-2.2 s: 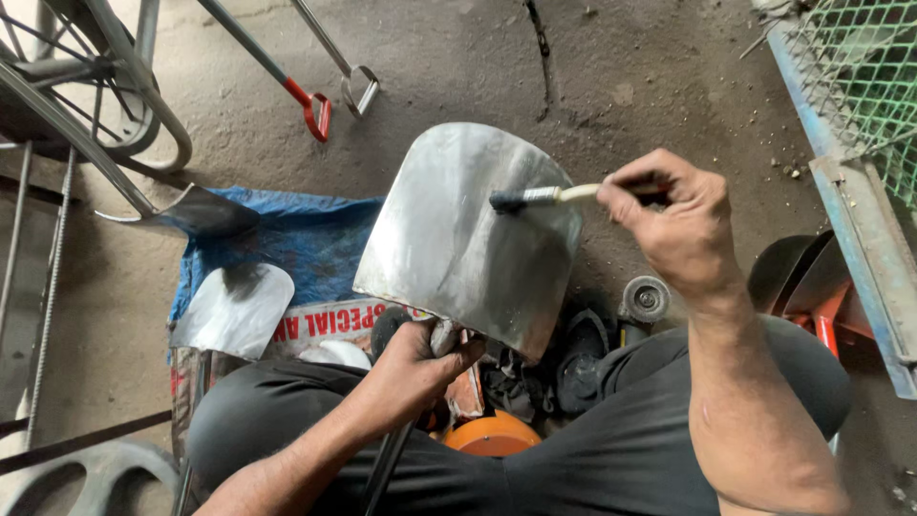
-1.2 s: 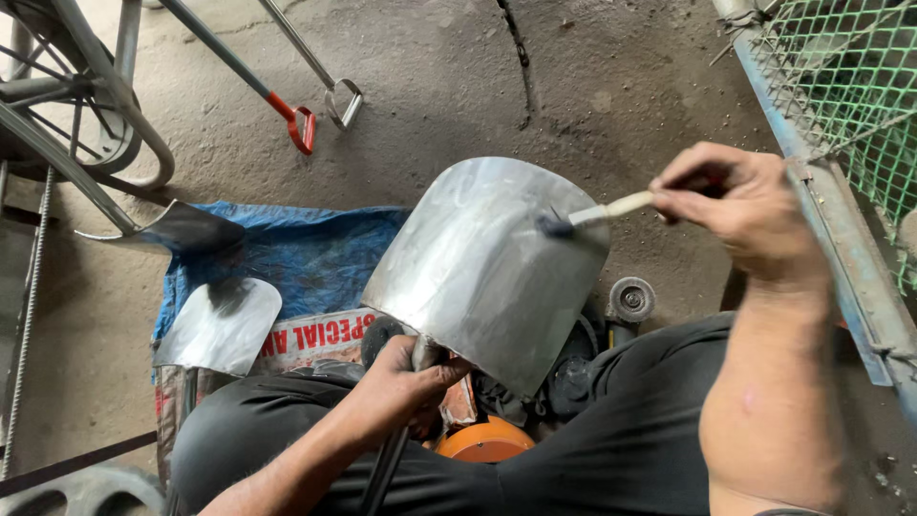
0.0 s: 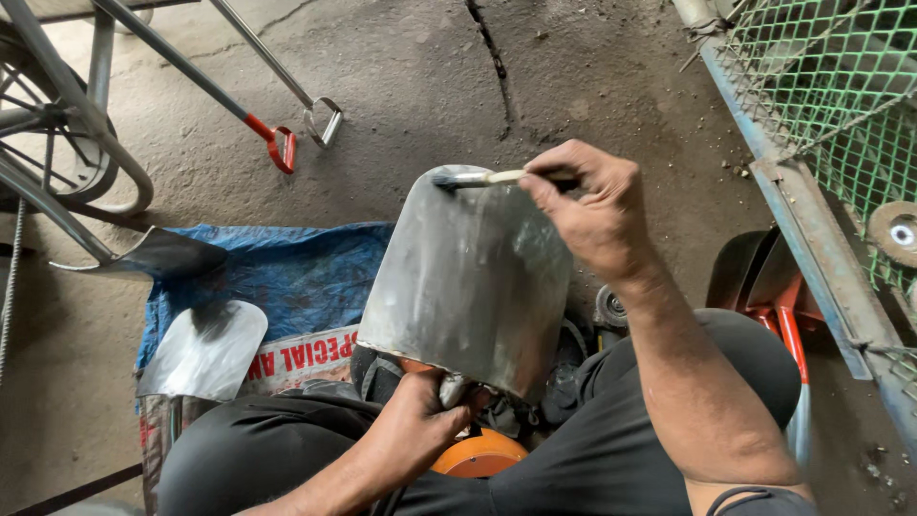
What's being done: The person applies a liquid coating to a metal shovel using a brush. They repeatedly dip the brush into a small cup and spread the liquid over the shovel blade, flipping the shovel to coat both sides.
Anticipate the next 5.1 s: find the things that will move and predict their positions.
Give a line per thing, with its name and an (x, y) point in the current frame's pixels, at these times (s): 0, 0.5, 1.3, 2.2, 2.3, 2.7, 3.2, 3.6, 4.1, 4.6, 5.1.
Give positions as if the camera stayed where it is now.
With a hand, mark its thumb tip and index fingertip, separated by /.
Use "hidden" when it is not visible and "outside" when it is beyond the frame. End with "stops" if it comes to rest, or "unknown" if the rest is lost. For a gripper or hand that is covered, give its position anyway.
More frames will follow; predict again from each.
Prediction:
metal shovel with steel shaft: (467, 284) (457, 281) (380, 229) (392, 231) (394, 235) (408, 242) (416, 247) (430, 255) (429, 262) (440, 264) (446, 270)
small paintbrush with cream handle: (509, 176) (509, 166) (551, 185) (566, 167) (538, 213) (530, 201) (493, 238) (516, 193) (489, 253) (486, 219) (484, 262)
left hand: (478, 401)/(480, 394) (469, 397)/(474, 379) (387, 343)/(388, 354) (391, 350)/(395, 357) (396, 352)/(398, 358) (408, 363)/(410, 362) (428, 365)/(425, 364) (443, 368)/(442, 369) (458, 373)/(463, 362) (462, 382)/(470, 374) (474, 379)/(479, 370)
right hand: (523, 182)/(528, 176) (524, 171)/(527, 166) (577, 196)/(585, 191) (589, 181)/(594, 182) (570, 214)/(576, 216) (550, 205)/(556, 204) (523, 236)/(523, 229) (538, 209)/(538, 202) (518, 234)/(517, 228) (511, 224)/(511, 218) (515, 247)/(512, 240)

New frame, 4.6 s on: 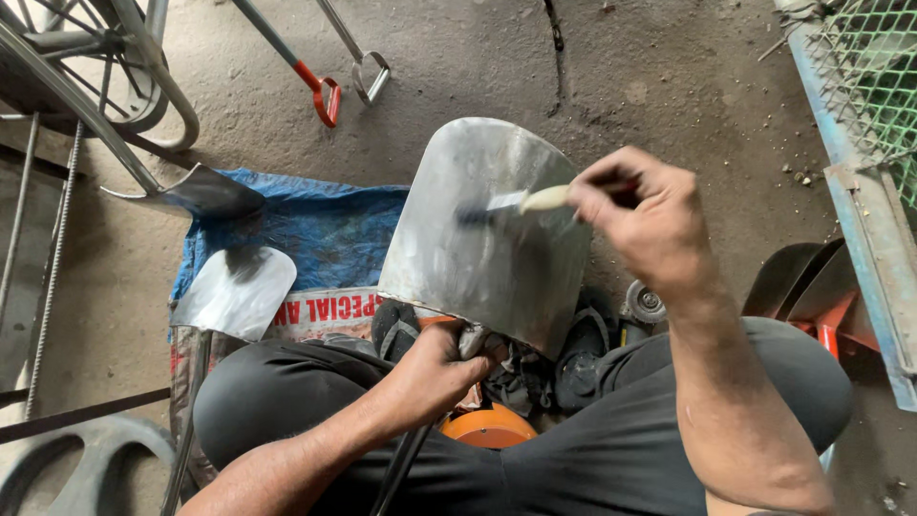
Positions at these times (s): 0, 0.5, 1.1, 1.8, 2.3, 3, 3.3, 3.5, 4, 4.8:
metal shovel with steel shaft: (484, 241) (490, 247) (499, 243) (503, 244) (501, 252) (490, 250) (487, 248) (492, 250) (482, 235) (446, 202)
small paintbrush with cream handle: (545, 199) (540, 243) (570, 177) (545, 182) (526, 172) (579, 153) (541, 210) (572, 167) (549, 265) (604, 222)
left hand: (492, 361)/(500, 355) (506, 361)/(510, 352) (508, 361)/(512, 352) (504, 370)/(508, 360) (514, 372)/(510, 366) (501, 372)/(500, 368) (505, 363)/(504, 357) (504, 362)/(503, 358) (481, 343)/(474, 349) (427, 322)/(420, 329)
right hand: (570, 208)/(571, 201) (575, 231)/(574, 224) (587, 189)/(592, 183) (565, 196)/(566, 194) (551, 173)/(559, 172) (599, 148)/(613, 153) (576, 198)/(580, 197) (591, 170)/(597, 171) (599, 257)/(595, 249) (654, 225)/(653, 218)

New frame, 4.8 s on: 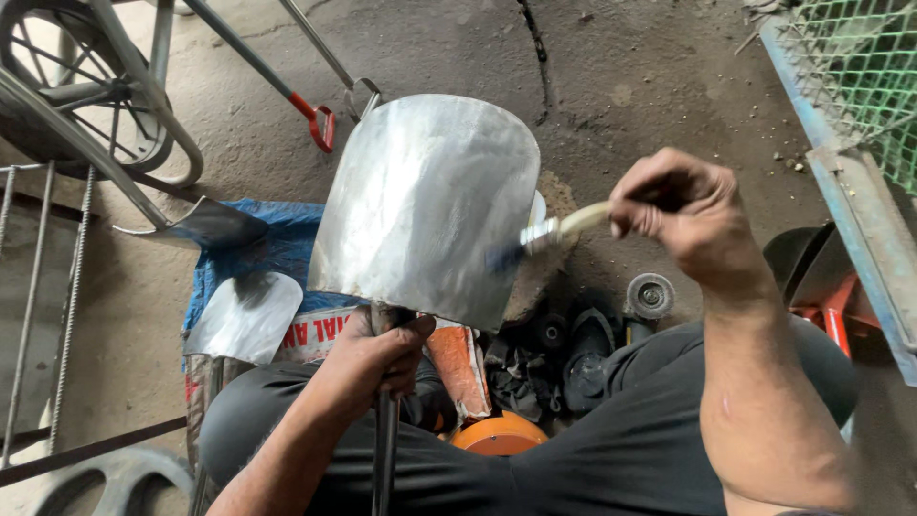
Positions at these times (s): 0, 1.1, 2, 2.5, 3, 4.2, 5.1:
metal shovel with steel shaft: (426, 218) (431, 231) (450, 242) (451, 250) (452, 252) (464, 253) (417, 289)
small paintbrush with cream handle: (576, 222) (579, 163) (561, 181) (565, 174) (513, 269) (513, 239) (750, 63)
left hand: (418, 336)/(413, 344) (431, 342)/(428, 348) (462, 355)/(460, 339) (465, 359)/(465, 346) (477, 364)/(475, 355) (494, 369)/(498, 364) (423, 412)/(425, 422)
right hand: (624, 219)/(623, 213) (599, 175)/(606, 172) (587, 175)/(595, 177) (598, 164)/(607, 166) (551, 251)/(551, 244) (540, 221)/(544, 217) (767, 89)/(794, 88)

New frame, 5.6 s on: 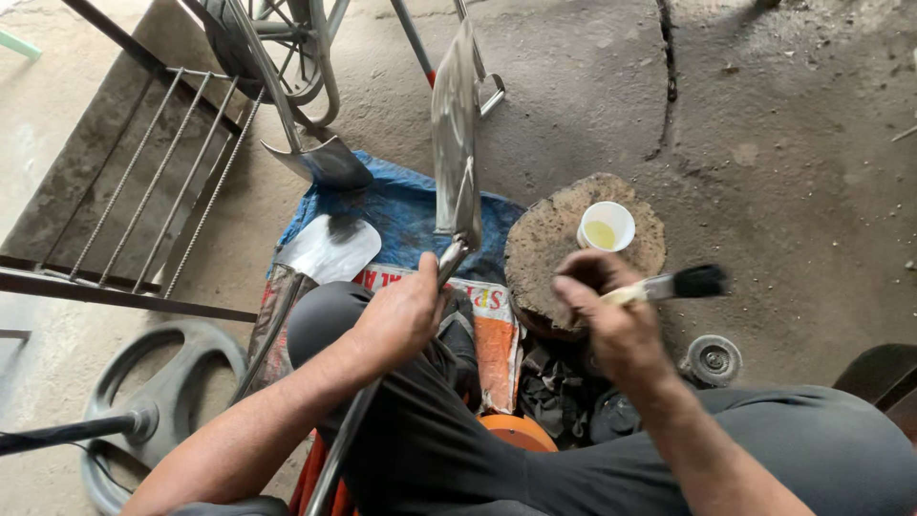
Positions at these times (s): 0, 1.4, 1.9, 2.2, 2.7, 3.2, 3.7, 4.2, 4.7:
metal shovel with steel shaft: (456, 158) (491, 216) (549, 199) (574, 200) (502, 92) (462, 113) (473, 123) (474, 145) (478, 144)
small paintbrush with cream handle: (633, 292) (482, 307) (508, 266) (509, 255) (693, 234) (641, 220) (640, 223) (707, 183) (651, 230)
left hand: (450, 294)/(432, 276) (437, 409)/(456, 352) (447, 396)/(458, 361) (414, 319)/(392, 281) (227, 152)/(266, 143) (198, 203)/(251, 214) (228, 219)/(244, 263) (207, 229)/(236, 275) (243, 206)/(257, 257)
right hand: (563, 284)/(561, 287) (459, 331)/(453, 329) (473, 282)/(477, 274) (465, 260)/(469, 251) (659, 234)/(656, 224) (660, 243)/(669, 225) (659, 246)/(662, 231) (709, 206)/(718, 197) (675, 252)/(686, 238)

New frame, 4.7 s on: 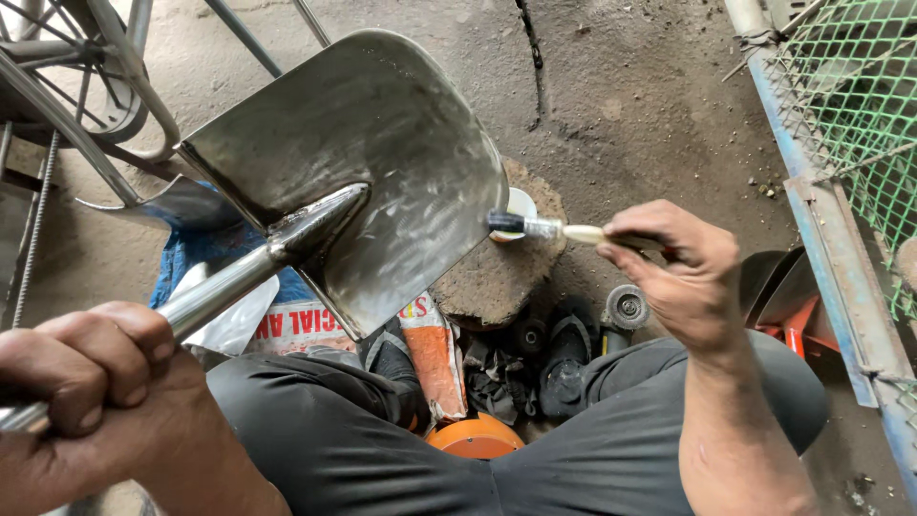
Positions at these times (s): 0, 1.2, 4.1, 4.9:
metal shovel with steel shaft: (355, 179) (394, 212) (199, 217) (184, 209)
small paintbrush with cream handle: (577, 232) (453, 276) hidden (523, 268)
left hand: (11, 380)/(72, 430) (148, 326)/(188, 291) (96, 84)/(89, 103) (80, 174)/(43, 179)
right hand: (607, 251)/(616, 236) (492, 290)/(479, 275) unknown

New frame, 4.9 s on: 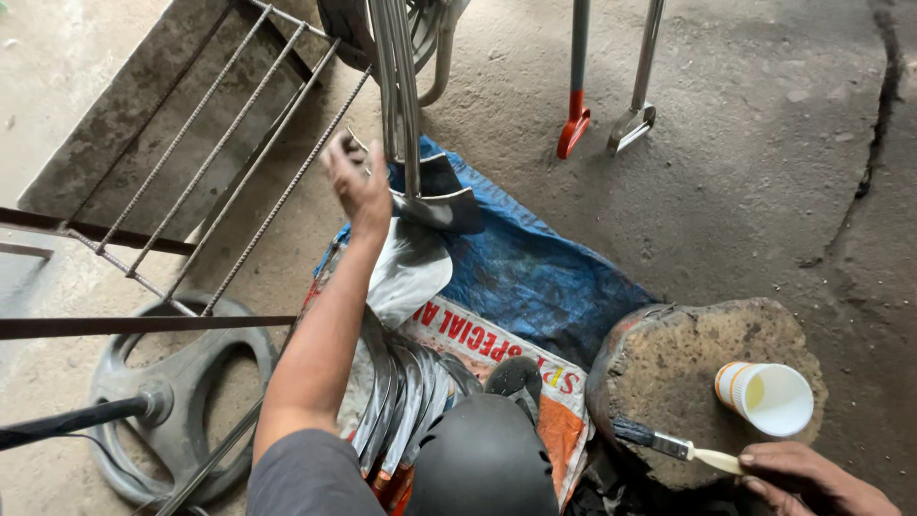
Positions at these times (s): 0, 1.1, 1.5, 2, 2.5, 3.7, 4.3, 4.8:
small paintbrush with cream handle: (705, 456) (706, 454) (754, 455) outside outside (838, 462) outside outside
metal shovel with steel shaft: (407, 275) (385, 304) (391, 301) (481, 282) (691, 345) (772, 391) (769, 403) (821, 488)
left hand: (376, 144)/(350, 136) (335, 361)/(324, 342) (334, 364)/(318, 360) (397, 352)/(378, 346) (538, 412)/(506, 388) (724, 508)/(695, 501) (722, 501)/(690, 508) outside
right hand: (762, 488)/(748, 459) (765, 478)/(753, 453) (804, 484)/(803, 473) outside outside (841, 468)/(849, 458) outside outside

